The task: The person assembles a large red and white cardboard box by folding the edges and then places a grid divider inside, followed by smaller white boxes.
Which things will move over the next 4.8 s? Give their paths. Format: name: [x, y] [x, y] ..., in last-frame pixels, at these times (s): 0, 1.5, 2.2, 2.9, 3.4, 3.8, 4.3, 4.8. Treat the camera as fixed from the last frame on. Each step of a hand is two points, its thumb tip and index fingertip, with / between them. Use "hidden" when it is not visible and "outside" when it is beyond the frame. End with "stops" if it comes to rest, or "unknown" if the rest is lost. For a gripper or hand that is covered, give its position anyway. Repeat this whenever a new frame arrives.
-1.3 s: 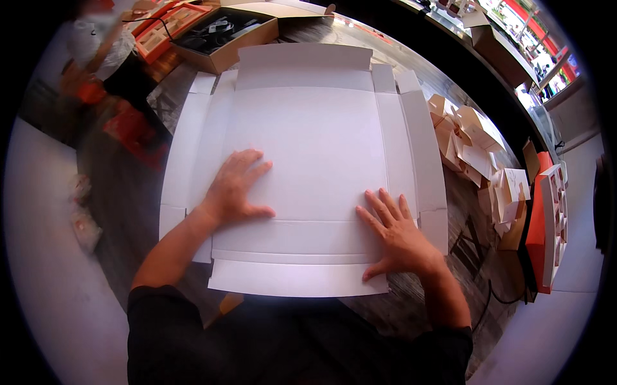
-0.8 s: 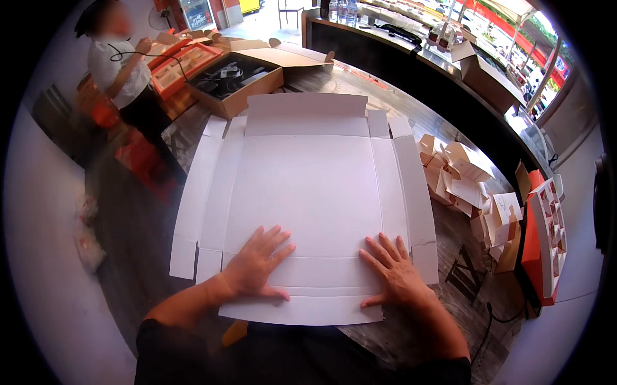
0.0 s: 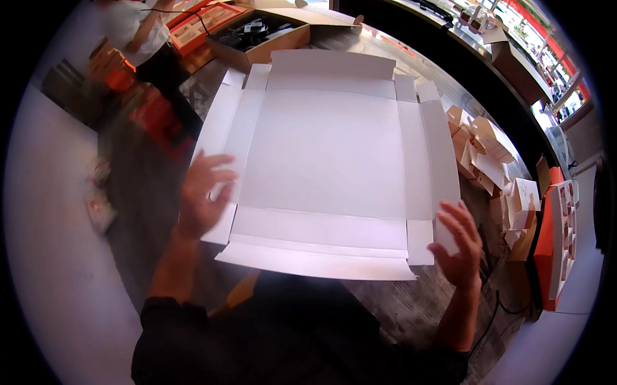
large red and white cardboard box: [326, 154] [313, 165] [328, 161] [320, 158] [321, 150] [318, 151] [321, 151] [315, 167]
left hand: [229, 183]/[232, 176] [211, 168]/[217, 154] [226, 188]/[233, 164] [240, 183]/[239, 180] [237, 188]/[233, 177] [231, 251]/[238, 199] [212, 248]/[241, 206] [218, 214]/[241, 199]
right hand: [423, 245]/[437, 212] [440, 214]/[442, 190] [419, 219]/[428, 192] [410, 214]/[411, 194] [405, 232]/[405, 221] [405, 276]/[403, 224] [404, 275]/[397, 229] [410, 275]/[398, 223]

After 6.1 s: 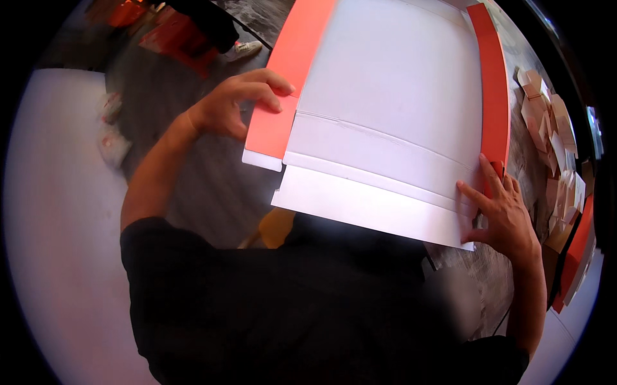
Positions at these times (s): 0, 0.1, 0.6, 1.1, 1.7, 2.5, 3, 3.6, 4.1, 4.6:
large red and white cardboard box: [390, 77] [389, 77] [399, 81] [416, 76] [422, 79] [429, 79] [418, 67] [436, 67] [446, 72] [432, 76]
left hand: [267, 134]/[275, 112] [269, 134]/[275, 111] [296, 119]/[288, 100] [302, 153]/[314, 104] [292, 160]/[312, 97] [290, 161]/[312, 101] [300, 166]/[311, 111] [315, 117]/[326, 88] [328, 108]/[345, 86] [334, 113]/[357, 96]
right hand: [472, 242]/[463, 186] [471, 240]/[464, 186] [470, 237]/[461, 187] [479, 250]/[468, 184] [494, 205]/[478, 199] [492, 211]/[485, 204] [472, 201]/[477, 188] [482, 163]/[481, 155] [477, 167]/[479, 157] [484, 176]/[485, 168]

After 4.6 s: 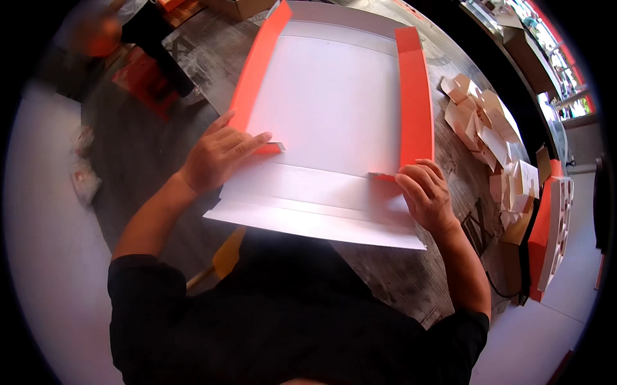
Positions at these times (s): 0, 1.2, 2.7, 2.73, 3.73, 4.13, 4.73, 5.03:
large red and white cardboard box: [330, 106] [335, 102] [343, 79] [344, 80] [343, 86] [341, 91] stops
left hand: [251, 153]/[265, 136] [222, 180]/[253, 152] [241, 141]/[226, 106] [242, 140]/[227, 105] [270, 159]/[263, 135] [269, 162]/[255, 147] [314, 170]/[294, 156] [312, 173]/[290, 156]
right hand: [401, 186]/[398, 177] [411, 200]/[398, 192] [402, 177]/[445, 142] [402, 176]/[445, 141] [392, 182]/[398, 162] [378, 184]/[389, 175] [375, 190]/[383, 167] [377, 199]/[379, 167]

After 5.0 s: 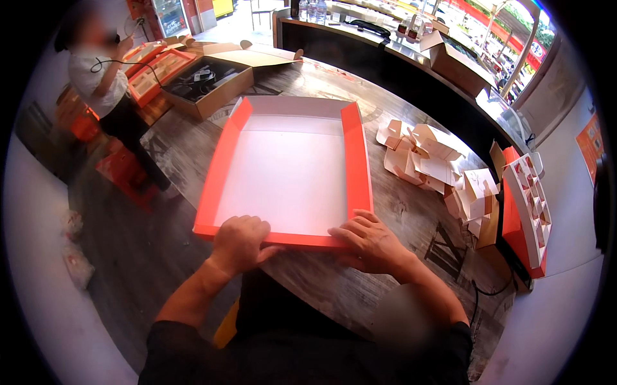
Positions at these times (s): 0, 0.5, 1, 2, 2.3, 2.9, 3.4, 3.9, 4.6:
large red and white cardboard box: [287, 178] [281, 179] [264, 179] [283, 190] [276, 192] [305, 182] [293, 180] [295, 179] [300, 187]
left hand: [280, 248]/[259, 237] [267, 253]/[252, 224] [269, 293]/[263, 256] [264, 266]/[247, 242] [234, 249]/[222, 223] [234, 278]/[227, 250] [213, 260]/[227, 240] [215, 258]/[225, 251] [216, 267]/[218, 268]
right hand: [340, 257]/[334, 230] [318, 272]/[312, 248] [328, 227]/[325, 199] [313, 268]/[304, 242] [320, 286]/[307, 262] [273, 283]/[274, 260] [408, 215]/[388, 208] [389, 240]/[372, 239] [376, 276]/[378, 278]

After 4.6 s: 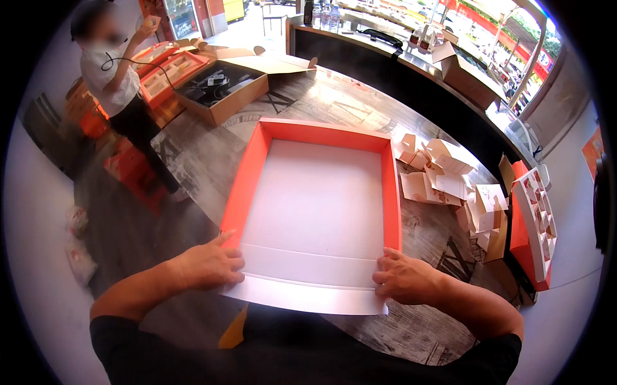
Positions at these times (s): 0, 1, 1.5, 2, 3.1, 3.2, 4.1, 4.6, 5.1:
large red and white cardboard box: [316, 200] [318, 199] [320, 197] [320, 196] [323, 191] [324, 190] [316, 192] [319, 192] [319, 186]
left hand: [228, 277]/[230, 278] [226, 278]/[232, 282] [243, 274]/[246, 270] [258, 253]/[261, 234] [244, 238]/[256, 225] [242, 234]/[249, 224] [235, 241]/[251, 231] [235, 253]/[250, 232] [243, 240]/[241, 228]
right hand: [388, 290]/[389, 292] [388, 292]/[381, 298] [378, 289]/[378, 285] [369, 261]/[366, 254] [376, 257]/[368, 246] [377, 257]/[368, 246] [399, 277]/[382, 254] [392, 277]/[383, 255] [389, 258]/[405, 229]

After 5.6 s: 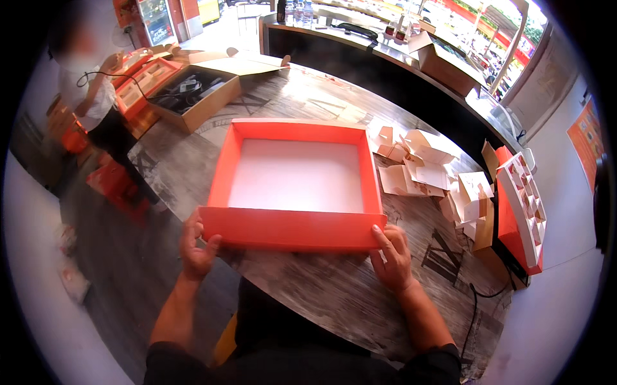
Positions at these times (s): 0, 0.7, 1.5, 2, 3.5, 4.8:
large red and white cardboard box: [296, 183] [302, 181] [299, 186] [308, 186] [286, 186] [248, 190]
white cardboard grid divider: [523, 204] [523, 204] [523, 204] [523, 204] [544, 119] [282, 209]
left hand: [220, 236]/[206, 212] [226, 235]/[220, 222] [263, 242]/[241, 231] [293, 242]/[269, 239] [298, 246]/[278, 240] [248, 275]/[225, 237]
right hand: [370, 250]/[373, 228] [369, 247]/[364, 232] [327, 249]/[341, 240] [316, 253]/[326, 242] [551, 180]/[558, 167] [334, 255]/[319, 244]

